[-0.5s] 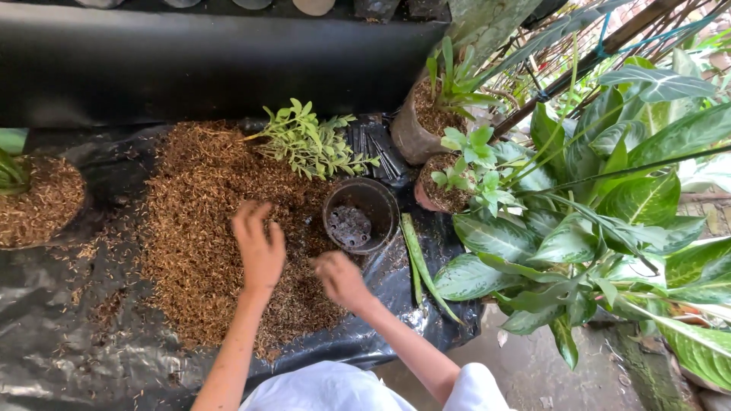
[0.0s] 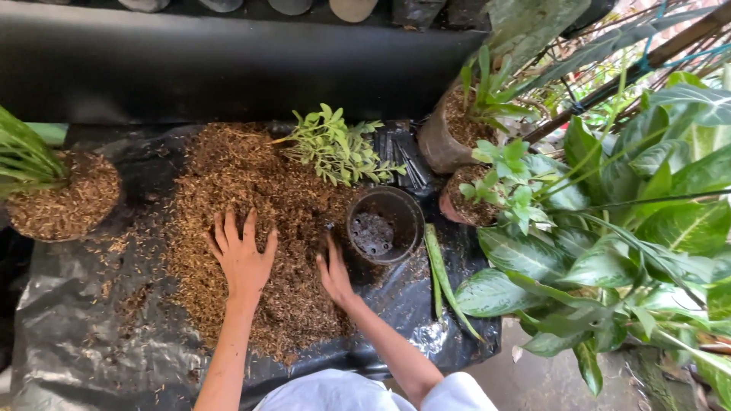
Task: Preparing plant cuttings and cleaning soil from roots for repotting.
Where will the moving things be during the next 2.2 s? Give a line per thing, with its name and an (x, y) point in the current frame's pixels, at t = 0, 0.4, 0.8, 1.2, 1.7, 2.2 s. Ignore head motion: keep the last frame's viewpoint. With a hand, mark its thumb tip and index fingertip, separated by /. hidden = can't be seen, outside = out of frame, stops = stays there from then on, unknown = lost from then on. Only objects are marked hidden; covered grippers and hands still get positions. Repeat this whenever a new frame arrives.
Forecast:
light green leafy plant cutting with roots: (311, 134) (311, 134) (311, 134) (318, 133) (299, 102) (259, 96)
left hand: (273, 230)/(253, 209) (268, 231)/(252, 215) (267, 232)/(251, 217) (237, 175)/(226, 159) (263, 148)/(263, 140) (246, 153)/(231, 143)
right hand: (319, 258)/(328, 236) (291, 191)/(288, 183) (280, 171)/(283, 165) (283, 130)/(293, 142) (278, 134)/(275, 126) (288, 172)/(294, 172)

